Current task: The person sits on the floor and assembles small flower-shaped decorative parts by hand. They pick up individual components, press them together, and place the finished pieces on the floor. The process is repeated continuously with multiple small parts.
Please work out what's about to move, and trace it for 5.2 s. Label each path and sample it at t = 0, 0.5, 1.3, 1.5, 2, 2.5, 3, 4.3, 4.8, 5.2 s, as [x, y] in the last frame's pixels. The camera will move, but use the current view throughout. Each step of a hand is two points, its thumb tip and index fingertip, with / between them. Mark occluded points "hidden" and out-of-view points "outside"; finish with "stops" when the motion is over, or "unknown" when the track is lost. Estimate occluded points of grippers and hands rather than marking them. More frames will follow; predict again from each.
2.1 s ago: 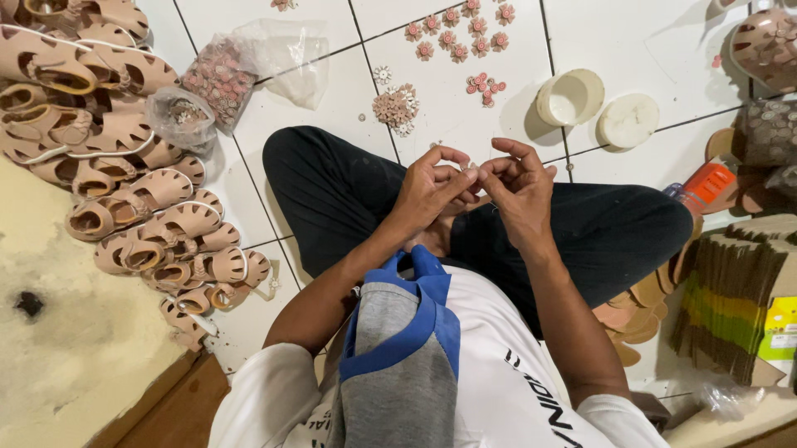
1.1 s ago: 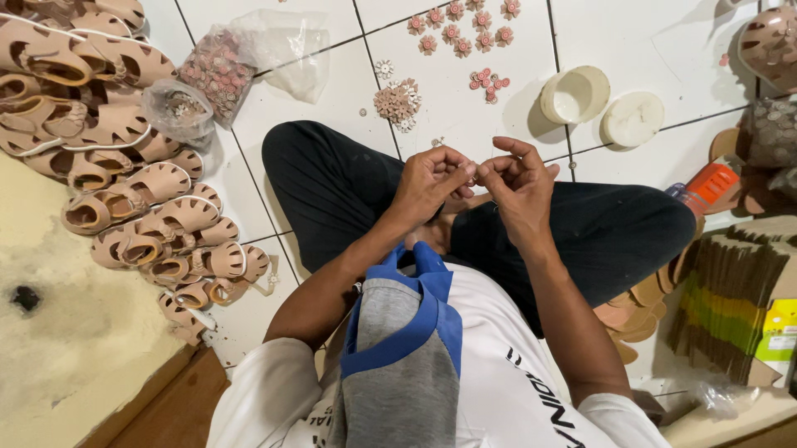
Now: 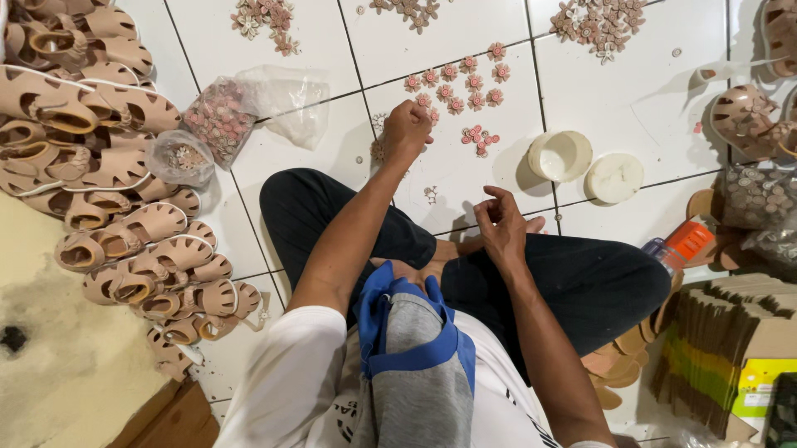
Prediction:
left hand: [433, 111]/[430, 111] [414, 108]/[408, 122] [432, 171]/[431, 165] [406, 147]/[404, 135] [408, 143]/[404, 130] [459, 199]/[457, 179] [458, 178]/[456, 170] [439, 183]/[442, 183] [460, 196]/[462, 198] [455, 193]/[465, 198]
right hand: [474, 200]/[485, 180] [484, 198]/[491, 181] [478, 199]/[489, 178] [483, 195]/[490, 179] [476, 198]/[488, 179] [459, 195]/[470, 171] [468, 192]/[484, 166] [538, 148]/[557, 155] [472, 199]/[486, 176] [479, 207]/[487, 188]

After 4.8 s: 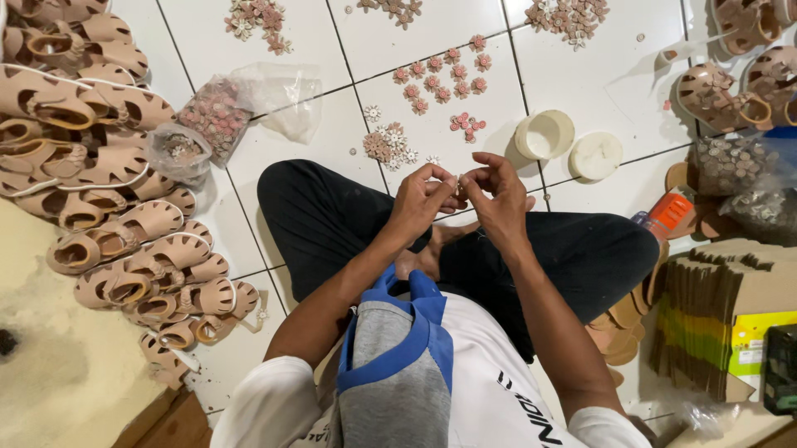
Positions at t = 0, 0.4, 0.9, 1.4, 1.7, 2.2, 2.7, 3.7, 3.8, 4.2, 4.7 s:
beige flower-shaped base: [457, 187] [458, 183] [459, 180] [460, 181] [456, 186] [431, 183] [414, 186] [443, 183] [443, 183] [446, 187] [450, 190]
left hand: [453, 180]/[454, 183] [448, 176]/[457, 182] [449, 175]/[462, 183] [450, 177]/[461, 187] [449, 179]/[456, 188] [420, 176]/[429, 185] [401, 178]/[411, 186] [434, 175]/[446, 183] [434, 175]/[447, 182] [435, 180]/[448, 186] [448, 193]/[452, 192]
right hand: [465, 181]/[476, 158] [472, 185]/[478, 164] [465, 198]/[462, 183] [462, 200]/[460, 182] [458, 199]/[469, 192] [481, 167]/[493, 142] [451, 110]/[454, 90] [456, 183]/[473, 162] [455, 183]/[471, 162] [465, 180]/[479, 159] [460, 190]/[472, 170]

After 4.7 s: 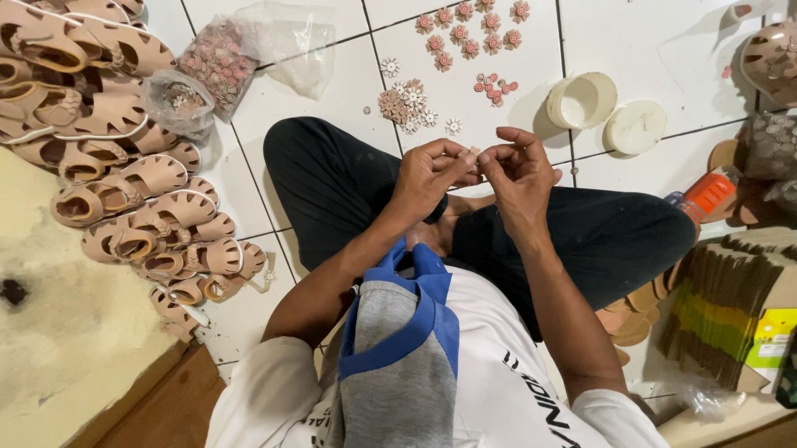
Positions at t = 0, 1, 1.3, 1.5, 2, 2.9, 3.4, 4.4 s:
beige flower-shaped base: [472, 157] [473, 162] [469, 165] [474, 164] [466, 162] [405, 32] stops
small pink flower center: [473, 156] [474, 160] [470, 163] [474, 163] [466, 159] [406, 30] stops
left hand: [470, 160]/[474, 159] [468, 162]/[468, 166] [463, 158]/[467, 164] [472, 166]/[467, 168] [459, 151]/[462, 155] [408, 7]/[407, 11] [402, 60]/[406, 43] [469, 140]/[466, 131]

